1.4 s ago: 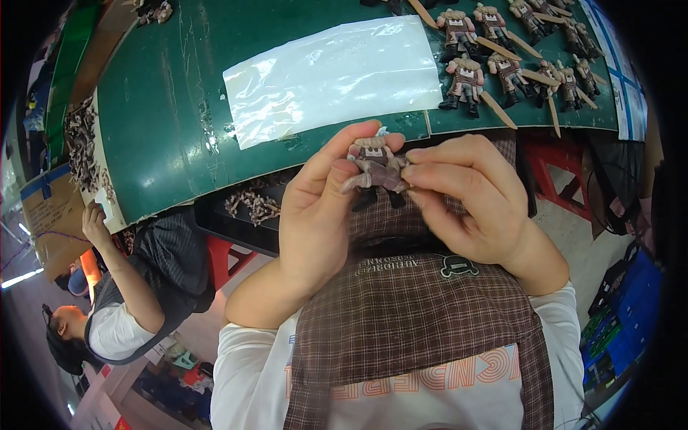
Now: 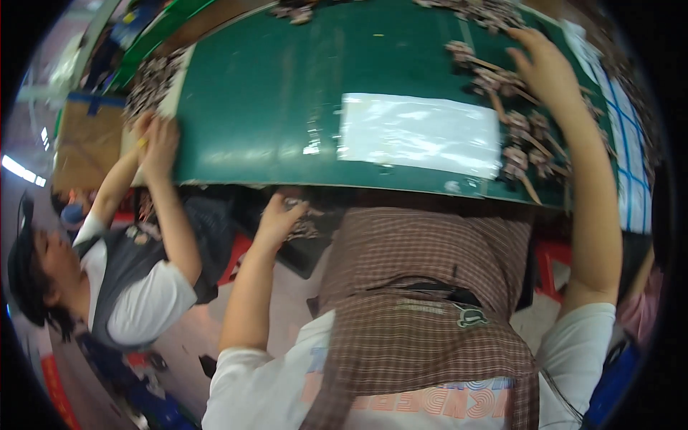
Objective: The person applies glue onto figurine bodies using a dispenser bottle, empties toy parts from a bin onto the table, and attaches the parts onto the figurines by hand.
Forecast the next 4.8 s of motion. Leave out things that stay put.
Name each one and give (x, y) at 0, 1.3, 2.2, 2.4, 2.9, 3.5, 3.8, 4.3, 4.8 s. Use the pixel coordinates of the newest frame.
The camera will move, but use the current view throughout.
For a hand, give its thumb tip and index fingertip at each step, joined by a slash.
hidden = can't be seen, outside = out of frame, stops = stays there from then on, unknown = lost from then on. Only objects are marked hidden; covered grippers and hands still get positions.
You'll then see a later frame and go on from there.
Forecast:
headless figurine with sword: (460, 54) (460, 54) (377, 186) (392, 215) (409, 199) (455, 198) (457, 196) (454, 184) (444, 186)
small mauve and beige limbed toy part: hidden (495, 229) (419, 113) (401, 112) (418, 99) (467, 226) (466, 225) (453, 214) (444, 204)
left hand: (300, 208)/(294, 195) (486, 203)/(487, 206) (365, 231)/(368, 152) (391, 262)/(396, 188) (410, 243)/(412, 175) (449, 246)/(454, 171) (452, 249)/(457, 171) (445, 190)/(448, 162) (429, 188)/(438, 168)
right hand: (508, 48)/(503, 28) (515, 243)/(517, 216) (445, 131)/(449, 123) (425, 124)/(429, 117) (445, 122)/(443, 114) (488, 236)/(487, 217) (489, 236)/(488, 215) (481, 230)/(481, 206) (457, 233)/(462, 191)

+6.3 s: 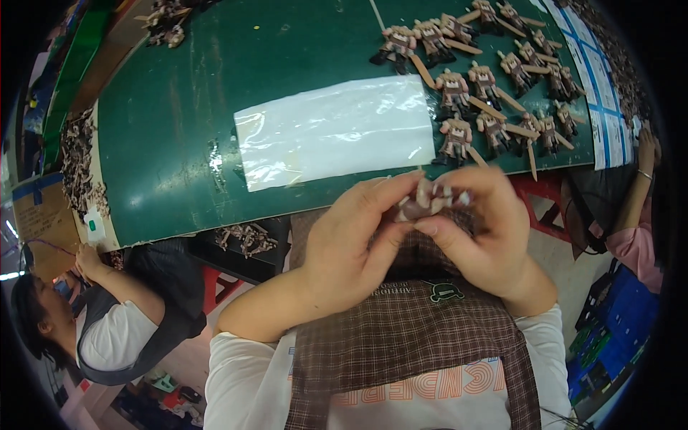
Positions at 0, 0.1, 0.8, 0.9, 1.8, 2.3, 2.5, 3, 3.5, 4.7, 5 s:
headless figurine with sword: (456, 140) (456, 140) (462, 147) (462, 157) (338, 239) (339, 216) (358, 216) (384, 216) (382, 219) (333, 254) (264, 251)
small mauve and beige limbed toy part: (427, 202) (427, 215) (515, 138) (494, 117) (297, 122) (387, 171) (399, 248) (406, 248) (400, 249) (337, 267) (264, 262)
left hand: (411, 225)/(414, 171) (407, 239)/(417, 197) (451, 177)/(455, 125) (451, 184)/(454, 132) (361, 282)/(348, 201) (367, 253)/(349, 179) (386, 267)/(365, 177) (413, 287)/(395, 184) (374, 249)/(396, 188) (317, 252)/(339, 224) (245, 247)/(269, 231)
right hand: (415, 238)/(435, 180) (435, 230)/(463, 178) (510, 169)/(517, 152) (498, 152)/(505, 133) (332, 128)/(338, 120) (404, 175)/(402, 157) (423, 246)/(416, 231) (436, 248)/(428, 232) (431, 252)/(425, 233) (413, 221)/(420, 154) outside

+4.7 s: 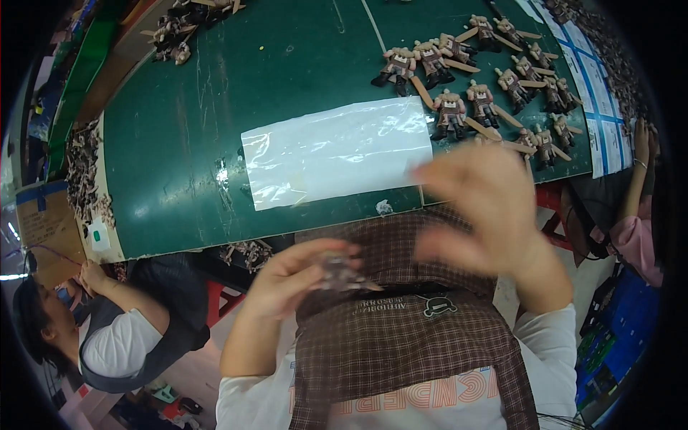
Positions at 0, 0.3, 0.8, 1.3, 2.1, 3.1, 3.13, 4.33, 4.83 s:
headless figurine with sword: (338, 269) (270, 265) (310, 258) hidden hidden hidden hidden hidden hidden
small mauve and beige limbed toy part: (342, 282) (269, 276) (311, 279) hidden hidden hidden hidden hidden hidden
headless figurine with sword: (450, 112) (450, 112) (450, 112) (450, 112) (450, 112) (358, 256) (352, 256) (360, 227) (367, 234)
small mauve and beige limbed toy part: hidden hidden (414, 1) (430, 87) (506, 176) (358, 139) (345, 136) (382, 264) (382, 265)
left hand: (322, 267)/(343, 239) (251, 261)/(274, 245) (279, 259)/(316, 220) (243, 261)/(242, 246) (440, 149)/(441, 74) (374, 298)/(368, 225) (370, 297)/(362, 226) (380, 274)/(360, 195) (378, 305)/(371, 197)
right hand: (415, 238)/(422, 173) outside (414, 6)/outside (438, 91)/(425, 78) (504, 208)/(511, 189) (395, 159)/(393, 146) (386, 156)/(384, 143) (420, 266)/(407, 253) (427, 273)/(411, 257)

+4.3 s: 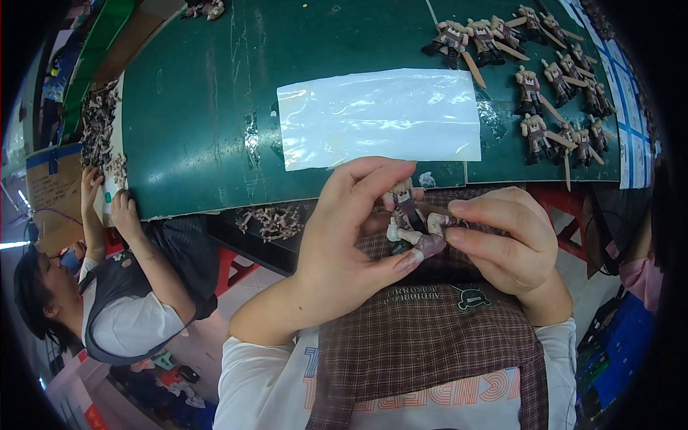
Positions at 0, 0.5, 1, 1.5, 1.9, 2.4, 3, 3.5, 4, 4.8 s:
headless figurine with sword: (403, 200) (417, 206) (415, 204) (409, 197) (404, 195) (373, 233) hidden hidden hidden hidden
small mauve and beige limbed toy part: (424, 242) (423, 242) (404, 231) (403, 220) (401, 214) (371, 249) hidden hidden hidden hidden
headless figurine with sword: (450, 39) (450, 39) (450, 39) (450, 39) (450, 39) (450, 39) (450, 39) (445, 42) (370, 23) (366, 213)
small mauve and beige limbed toy part: hidden hidden hidden hidden hidden hidden hidden outside outside (393, 21)
left hand: (417, 253)/(408, 165) (424, 284)/(420, 168) (383, 221)/(426, 174) (381, 203)/(409, 164) (394, 215)/(398, 166) (352, 235)/(373, 199) (340, 257)/(351, 241) (446, 71)/(446, 20) (407, 67)/(376, 5) (377, 256)/(365, 177)
right hand: (461, 248)/(453, 232) (465, 256)/(456, 237) (436, 253)/(446, 234) (439, 245)/(440, 218) (428, 232)/(429, 203) (419, 268)/(415, 215) outside outside outside (424, 20)/(422, 9)

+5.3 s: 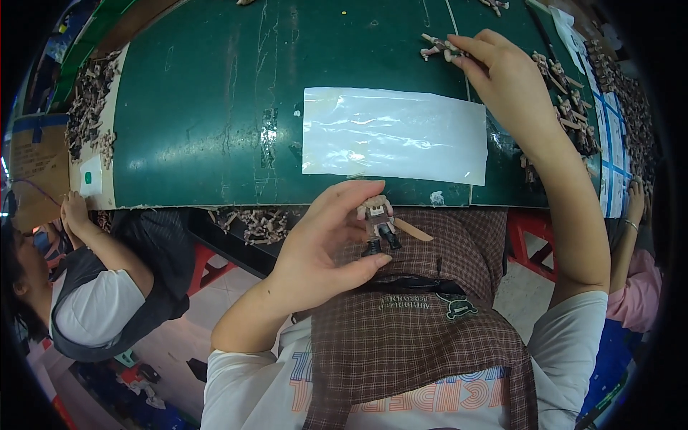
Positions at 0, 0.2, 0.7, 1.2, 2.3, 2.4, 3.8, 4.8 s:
headless figurine with sword: (377, 220) (378, 218) (379, 219) (383, 219) (396, 203) (397, 203) (433, 205) (418, 205)
small mauve and beige limbed toy part: (440, 48) (430, 55) (437, 49) (388, 109) (383, 111) (378, 111) (442, 236) (421, 226)
left hand: (378, 261)/(377, 184) (383, 258)/(382, 183) (385, 260)/(380, 183) (390, 262)/(384, 183) (404, 244)/(392, 167) (404, 245)/(393, 168) (442, 276)/(429, 177) (408, 217)/(409, 182)
right hand: (463, 57)/(455, 39) (460, 64)/(452, 47) (464, 63)/(465, 54) (422, 122)/(423, 110) (412, 126)/(415, 122) (410, 126)/(414, 122) (466, 240)/(469, 226) (432, 249)/(439, 211)

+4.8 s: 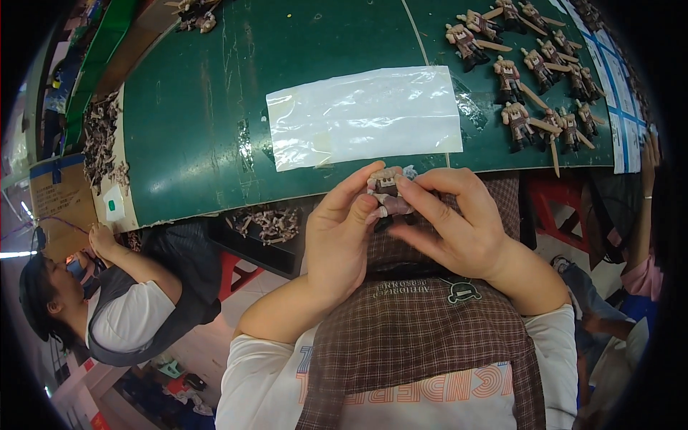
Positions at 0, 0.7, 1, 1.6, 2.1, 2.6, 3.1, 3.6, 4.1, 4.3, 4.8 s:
headless figurine with sword: (387, 184) (391, 200) (363, 210) hidden hidden hidden hidden hidden hidden hidden hidden
small mauve and beige limbed toy part: (391, 204) (391, 213) (363, 221) hidden hidden hidden hidden hidden hidden hidden hidden
headless figurine with sword: (517, 124) (517, 124) (517, 124) (517, 124) (517, 124) (517, 124) (448, 200) (346, 213) (338, 195) (340, 190) (373, 189)
small mauve and beige limbed toy part: hidden hidden hidden hidden (472, 254) (539, 186) (448, 95) (329, 100) (336, 92) (376, 186) (397, 213)
left hand: (373, 197)/(377, 162) (370, 206)/(386, 183) (351, 215)/(361, 194) (363, 266)/(374, 240) (450, 268)/(479, 245) (502, 160)/(511, 100) (440, 232)/(444, 169) (359, 252)/(348, 181) (360, 237)/(336, 160) (363, 229)/(330, 154) (396, 245)/(367, 153)
right hand: (412, 228)/(401, 186) (412, 226)/(399, 197) (388, 265)/(373, 219) outside (522, 212)/(505, 175) (552, 196)/(545, 177) (470, 117)/(470, 105) (357, 108)/(365, 104) (368, 112)/(371, 105) (404, 175)/(401, 159) (430, 214)/(421, 197)

